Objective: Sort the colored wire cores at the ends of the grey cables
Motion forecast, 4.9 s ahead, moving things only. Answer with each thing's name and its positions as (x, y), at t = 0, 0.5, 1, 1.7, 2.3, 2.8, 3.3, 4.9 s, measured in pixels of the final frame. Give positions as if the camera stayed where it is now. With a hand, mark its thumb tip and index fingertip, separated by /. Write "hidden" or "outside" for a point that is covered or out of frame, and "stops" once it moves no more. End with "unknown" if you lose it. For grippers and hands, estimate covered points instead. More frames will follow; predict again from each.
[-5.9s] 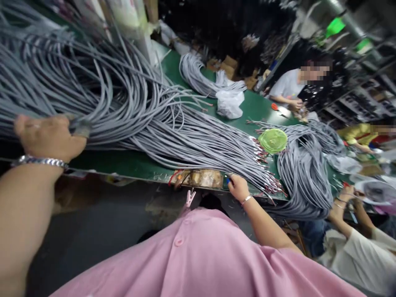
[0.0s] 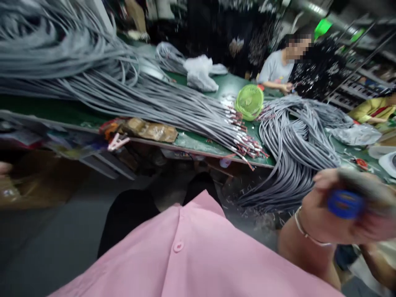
large pile of long grey cables: (145, 92) (145, 92) (145, 92) (145, 92) (160, 95) (155, 96) (153, 98) (153, 95)

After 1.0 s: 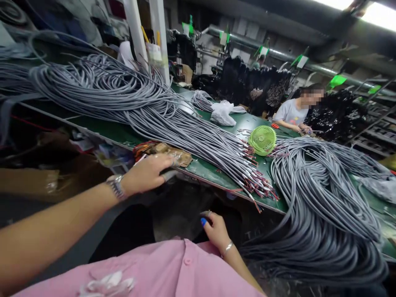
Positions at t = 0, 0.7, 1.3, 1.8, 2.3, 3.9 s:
large pile of long grey cables: (173, 128) (173, 128) (185, 127) (182, 127) (179, 129) (180, 126)
left hand: (173, 174)/(178, 168) (185, 152)/(189, 141) (193, 148)/(196, 136) (204, 152)/(211, 147) (199, 159)/(203, 148) (200, 110)/(193, 109)
right hand: (204, 221)/(200, 214) (216, 203)/(214, 195) (243, 161)/(241, 154) (246, 158)/(244, 156) (243, 161)/(243, 155) (227, 182)/(229, 171)

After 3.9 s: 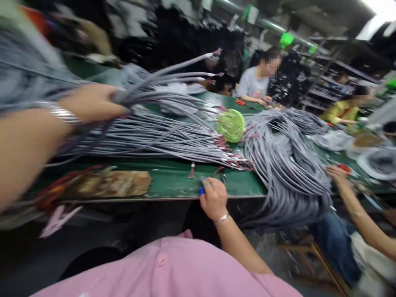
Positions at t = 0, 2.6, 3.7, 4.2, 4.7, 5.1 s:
bunch of grey cables with colored wire ends: (133, 92) (48, 296) outside outside outside outside
left hand: (128, 107)/(117, 106) (15, 213)/(24, 190) outside outside outside outside/(30, 290)
right hand: (203, 191)/(202, 178) outside outside outside outside outside

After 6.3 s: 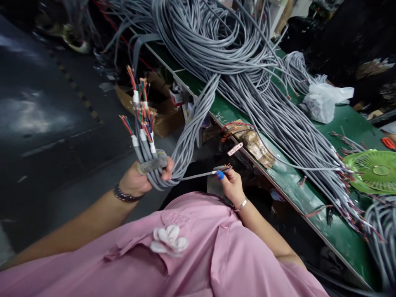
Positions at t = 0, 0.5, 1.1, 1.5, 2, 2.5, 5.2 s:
bunch of grey cables with colored wire ends: (148, 155) (174, 158) (190, 149) (192, 154) (31, 119) (93, 147) (211, 147)
left hand: (162, 161)/(165, 160) (183, 157)/(187, 159) (200, 148)/(203, 153) (194, 192)/(203, 166) (70, 122)/(97, 121) (111, 150)/(129, 143) (214, 176)/(211, 162)
right hand: (218, 174)/(216, 174) (202, 163)/(202, 158) (200, 183)/(200, 178) (205, 186)/(197, 184) (218, 184)/(211, 184) (213, 182)/(208, 182) unknown

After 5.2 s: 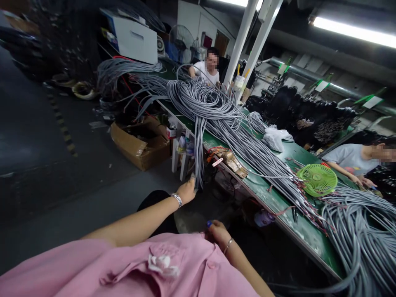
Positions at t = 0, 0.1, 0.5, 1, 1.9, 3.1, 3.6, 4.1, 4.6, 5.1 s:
bunch of grey cables with colored wire ends: (199, 165) (198, 166) (193, 163) (193, 147) (187, 184) (199, 198) (185, 175) (188, 174) (189, 172) (189, 168)
left hand: (199, 190)/(198, 178) (197, 190)/(195, 178) (181, 172)/(183, 170) (191, 143)/(190, 143) (188, 188)/(194, 190) (163, 186)/(164, 185) unknown

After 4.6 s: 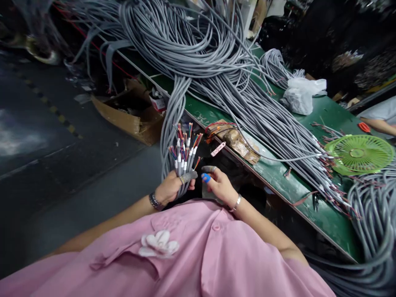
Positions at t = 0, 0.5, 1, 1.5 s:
bunch of grey cables with colored wire ends: (183, 169) (180, 164) (192, 166) (183, 166)
left hand: (197, 175)/(194, 180) (196, 173)/(198, 172) (206, 175)/(202, 177) (199, 170)/(197, 173)
right hand: (204, 176)/(203, 171) (208, 168)/(210, 170) (203, 167)/(209, 170) (206, 168)/(208, 169)

